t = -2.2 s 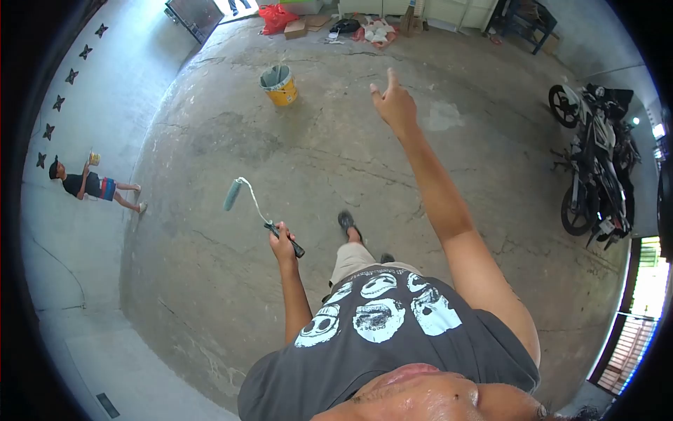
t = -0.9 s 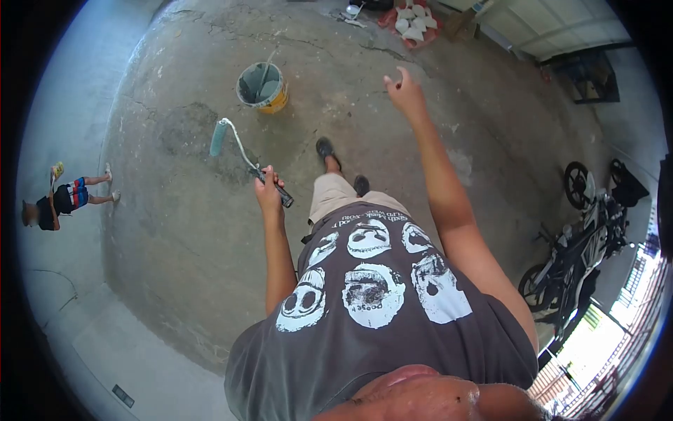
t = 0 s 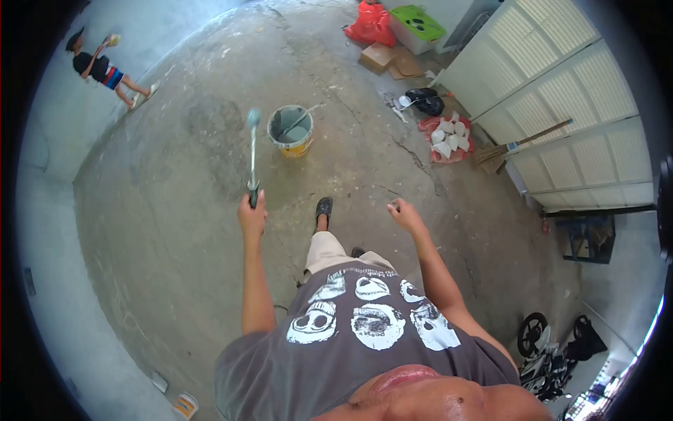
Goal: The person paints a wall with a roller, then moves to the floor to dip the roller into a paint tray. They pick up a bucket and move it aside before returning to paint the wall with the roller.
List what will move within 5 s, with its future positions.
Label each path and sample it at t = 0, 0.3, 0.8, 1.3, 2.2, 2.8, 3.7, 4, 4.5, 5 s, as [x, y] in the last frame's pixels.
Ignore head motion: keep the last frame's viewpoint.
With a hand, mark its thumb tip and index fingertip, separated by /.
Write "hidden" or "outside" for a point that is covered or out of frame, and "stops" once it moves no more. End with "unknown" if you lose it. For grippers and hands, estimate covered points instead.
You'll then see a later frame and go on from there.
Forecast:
small paint roller with black handle: [253, 160] [168, 267] [160, 383] [179, 411] [137, 387] [92, 393] [114, 420] hidden [107, 415] hidden
left hand: [263, 193]/[260, 200] [193, 290]/[197, 298] [188, 395]/[192, 396] outside [156, 408]/[160, 412] [105, 403]/[108, 405] [115, 418]/[117, 417] unknown
right hand: [387, 206]/[394, 202] [265, 368]/[254, 349] outside outside outside unknown

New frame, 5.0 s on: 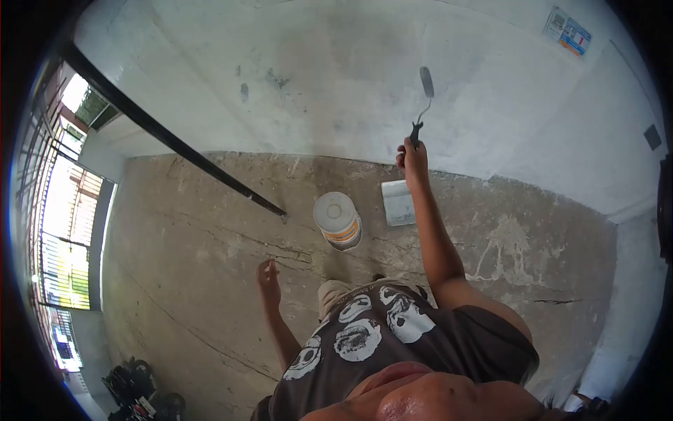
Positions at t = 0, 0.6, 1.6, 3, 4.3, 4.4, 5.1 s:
small paint roller with black handle: [423, 114] [418, 126] [380, 235] [380, 218] outside outside outside
left hand: [272, 263]/[273, 260] [262, 131]/[263, 131] [294, 71]/[301, 86] [289, 50]/[291, 47] [272, 50]/[270, 49] [276, 48]/[274, 47] [285, 55]/[284, 53]
right hand: [407, 139]/[404, 146] [395, 144]/[393, 149] [352, 224]/[347, 231] [341, 200]/[336, 208] outside outside [329, 0]/outside

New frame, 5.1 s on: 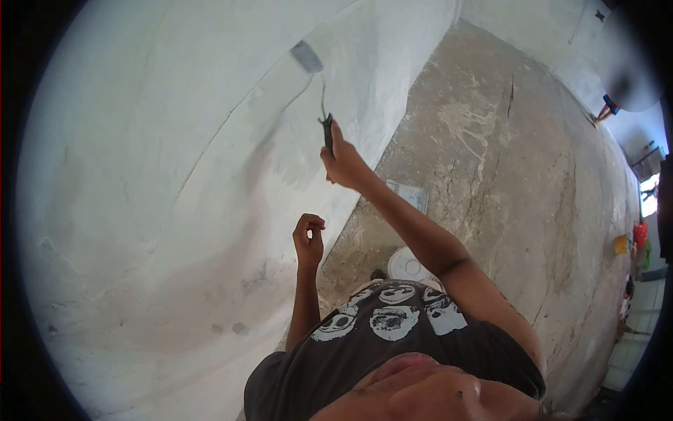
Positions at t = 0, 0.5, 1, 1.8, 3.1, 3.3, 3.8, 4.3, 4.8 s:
small paint roller with black handle: [323, 101] [283, 185] [267, 242] [314, 170] [263, 181] [258, 197] [265, 219] [267, 232] [248, 224]
left hand: [315, 228]/[320, 225] [326, 236]/[318, 224] [337, 241]/[340, 238] [305, 261]/[307, 260] [272, 258]/[273, 252] [274, 270]/[272, 265] [282, 281]/[281, 278] [287, 260]/[289, 256] [280, 270]/[279, 267]
right hand: [320, 156]/[334, 128] [297, 237]/[300, 203] [292, 270]/[285, 247] [326, 194]/[326, 203] [260, 232]/[266, 237] [257, 258]/[262, 257] [272, 261]/[277, 266] [278, 268]/[285, 272] [255, 261]/[258, 264]

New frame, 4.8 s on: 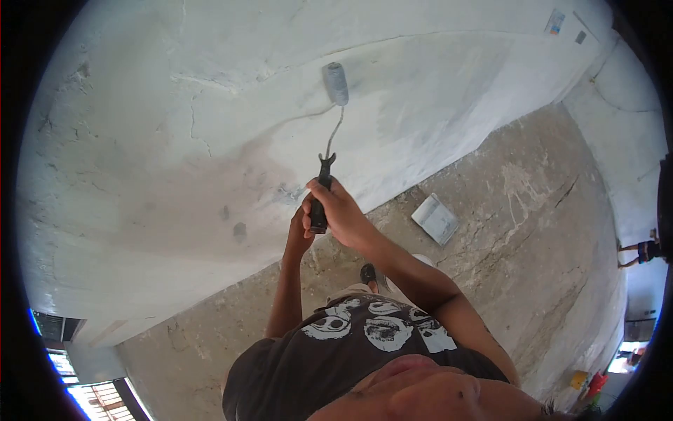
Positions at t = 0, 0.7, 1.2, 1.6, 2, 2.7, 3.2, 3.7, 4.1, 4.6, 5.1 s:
small paint roller with black handle: [331, 139] [354, 124] [341, 139] [316, 160] [354, 127] [362, 120] [365, 105] [363, 115] [365, 147] [351, 113] [348, 107]
left hand: [316, 208]/[315, 205] [318, 209]/[318, 208] [325, 209]/[325, 208] [301, 218]/[309, 214] [320, 227]/[321, 223] [324, 217]/[323, 218] [327, 216]/[325, 216] [328, 213]/[327, 212] [325, 215]/[323, 215] [316, 216]/[314, 216] [320, 210]/[320, 210]
right hand: [315, 179]/[312, 185] [338, 163]/[336, 171] [331, 178]/[330, 185] [301, 205]/[306, 210] [333, 166]/[333, 175] [361, 162]/[369, 162] [367, 146]/[374, 144] [368, 153]/[374, 153] [374, 180]/[379, 186] [356, 150]/[361, 155] [354, 145]/[359, 152]

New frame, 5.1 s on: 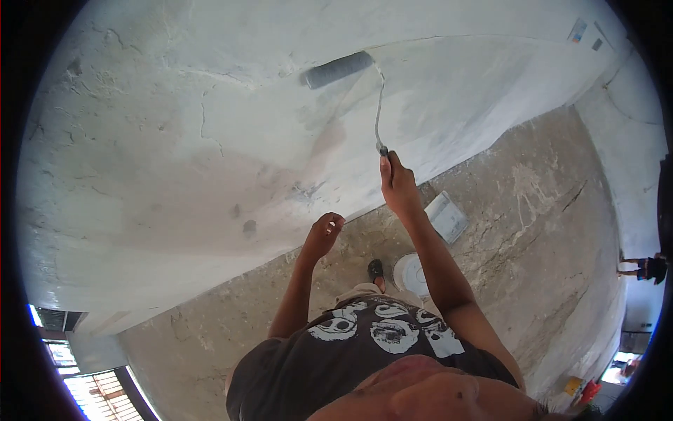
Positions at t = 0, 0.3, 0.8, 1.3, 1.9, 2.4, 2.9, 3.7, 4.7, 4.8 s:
small paint roller with black handle: [377, 122] [376, 159] [375, 180] [380, 167] [377, 173] [403, 161] [414, 144] [406, 125] [474, 113] [484, 102]
left hand: [342, 222]/[341, 221] [343, 224]/[341, 224] [345, 224]/[344, 222] [343, 221]/[343, 221] [346, 220]/[345, 219] [359, 214]/[357, 213] [357, 192]/[353, 190] [375, 182]/[372, 180] [360, 193]/[357, 191] [362, 190]/[359, 189]
right hand: [383, 164]/[386, 169] [381, 189]/[385, 194] [380, 206]/[384, 210] [385, 191]/[374, 208] [381, 195]/[371, 212] [407, 184]/[405, 192] [415, 169]/[418, 172] [413, 162]/[418, 164] [464, 132]/[453, 143] [476, 115]/[465, 121]

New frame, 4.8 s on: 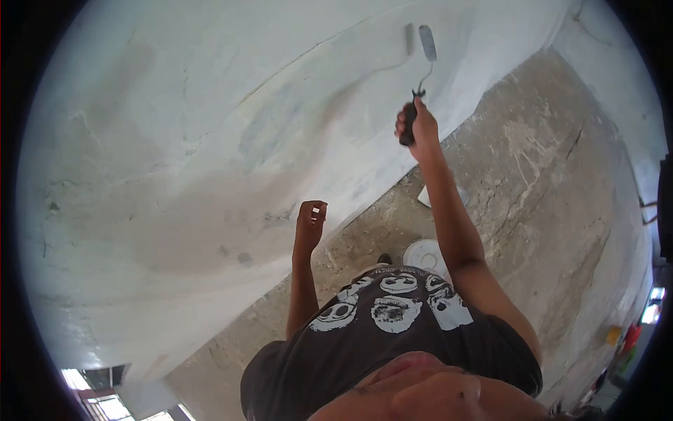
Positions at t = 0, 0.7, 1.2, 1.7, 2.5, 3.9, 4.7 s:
small paint roller with black handle: [422, 81] [420, 56] [388, 82] [369, 168] [423, 209] [301, 175] [295, 168]
left hand: [325, 207]/[323, 206] [330, 200]/[329, 198] [344, 201]/[343, 199] [379, 227]/[386, 225] [362, 353]/[357, 347] [291, 339]/[285, 328] [274, 294]/[260, 284]
right hand: [417, 98]/[406, 109] [410, 72]/[400, 86] [379, 107]/[371, 125] [380, 208]/[384, 215] [421, 254]/[423, 258] [326, 213]/[326, 202] [320, 210]/[323, 205]

